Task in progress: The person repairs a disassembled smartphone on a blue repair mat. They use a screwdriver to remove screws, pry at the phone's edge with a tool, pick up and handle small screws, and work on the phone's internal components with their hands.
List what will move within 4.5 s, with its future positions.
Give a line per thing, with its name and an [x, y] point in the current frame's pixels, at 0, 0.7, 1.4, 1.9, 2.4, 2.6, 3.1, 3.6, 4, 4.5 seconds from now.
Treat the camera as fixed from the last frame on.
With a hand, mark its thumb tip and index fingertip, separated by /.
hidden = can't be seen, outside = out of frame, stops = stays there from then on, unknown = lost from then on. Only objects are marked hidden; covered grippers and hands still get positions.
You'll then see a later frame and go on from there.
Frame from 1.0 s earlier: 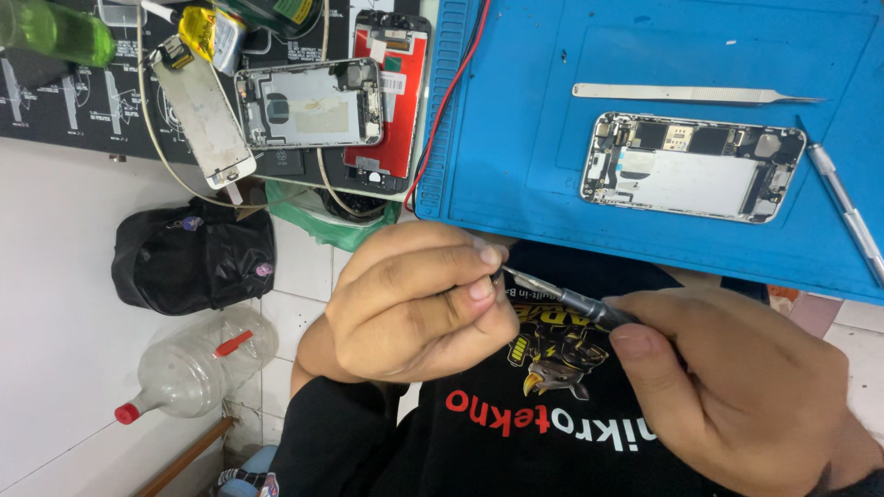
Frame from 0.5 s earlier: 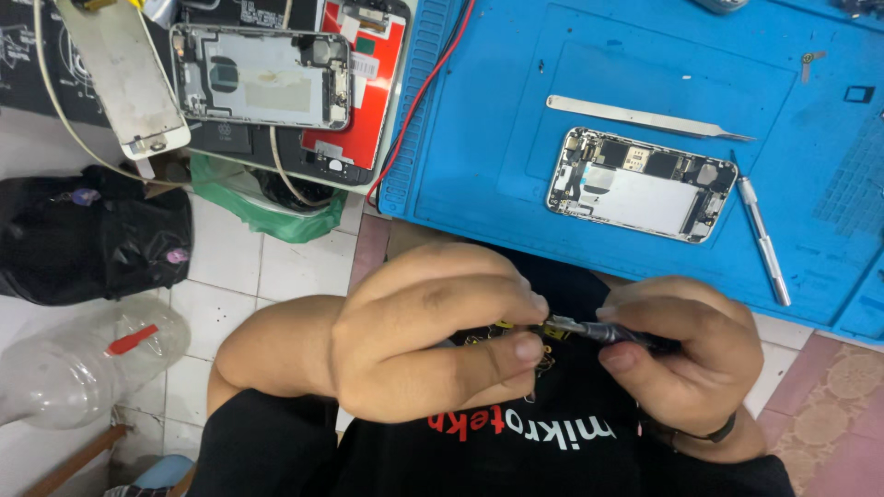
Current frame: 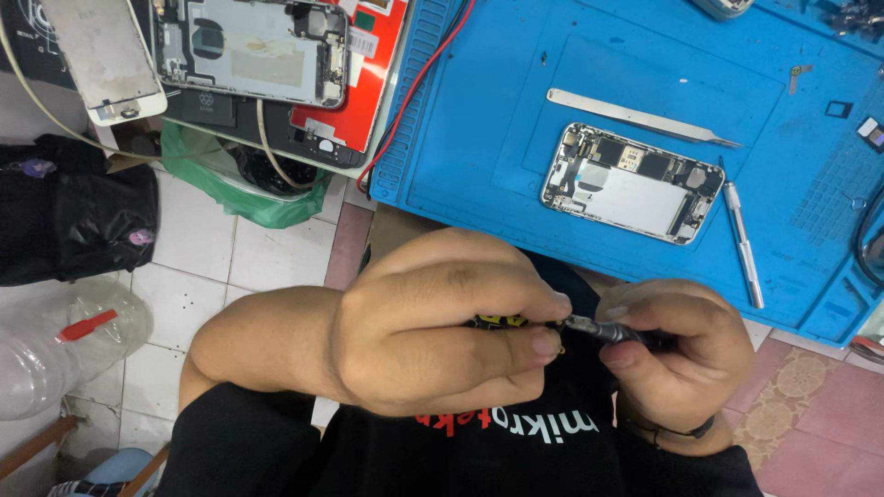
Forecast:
dark gray precision screwdriver: [619, 333] [616, 342] [633, 344] [702, 308] [729, 324] [749, 347] [727, 352] [642, 325] [614, 286] [636, 255]
tiny black phone component: [555, 329] [563, 346] [578, 352] [614, 300] [636, 324] [643, 336] [622, 329] [586, 327] [572, 298] hidden
left hand: [549, 363]/[546, 336] [558, 389]/[554, 353] [570, 390]/[566, 358] [591, 337]/[608, 313] [618, 341]/[657, 326] [615, 349]/[666, 337] [614, 348]/[629, 333] [571, 338]/[580, 319] [557, 311]/[569, 289] [544, 286]/[559, 246]
right hand: [609, 349]/[633, 315] [630, 353]/[614, 323] [598, 354]/[640, 321] [644, 329]/[636, 309] [629, 330]/[643, 328] [634, 336]/[654, 327] [623, 334]/[644, 319] [589, 332]/[601, 318] [579, 304]/[591, 301] [614, 285]/[616, 282]

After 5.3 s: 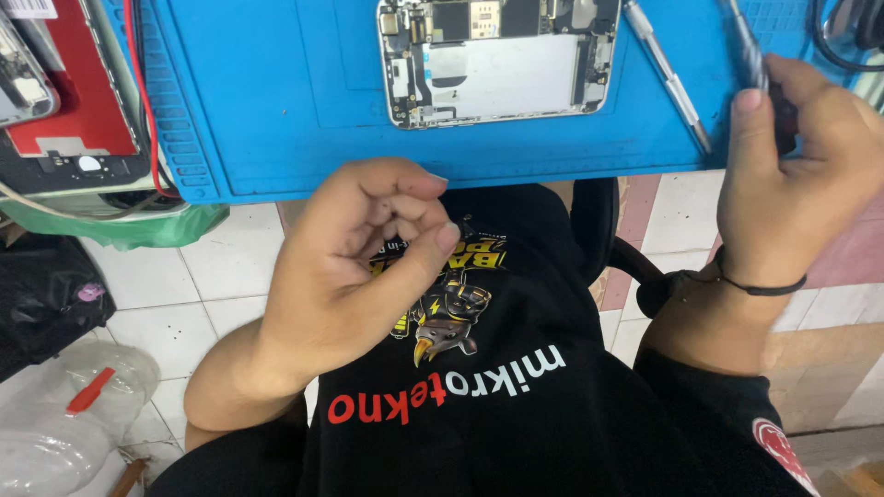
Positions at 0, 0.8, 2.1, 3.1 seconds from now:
dark gray precision screwdriver: [753, 69] [698, 50] hidden hidden
left hand: [446, 245]/[436, 196] [457, 276]/[429, 241] [310, 139]/[294, 131] [326, 158]/[306, 139]
right hand: [755, 134]/[775, 101] [488, 215]/[472, 190] [390, 57]/[381, 52] [505, 99]/[494, 74]

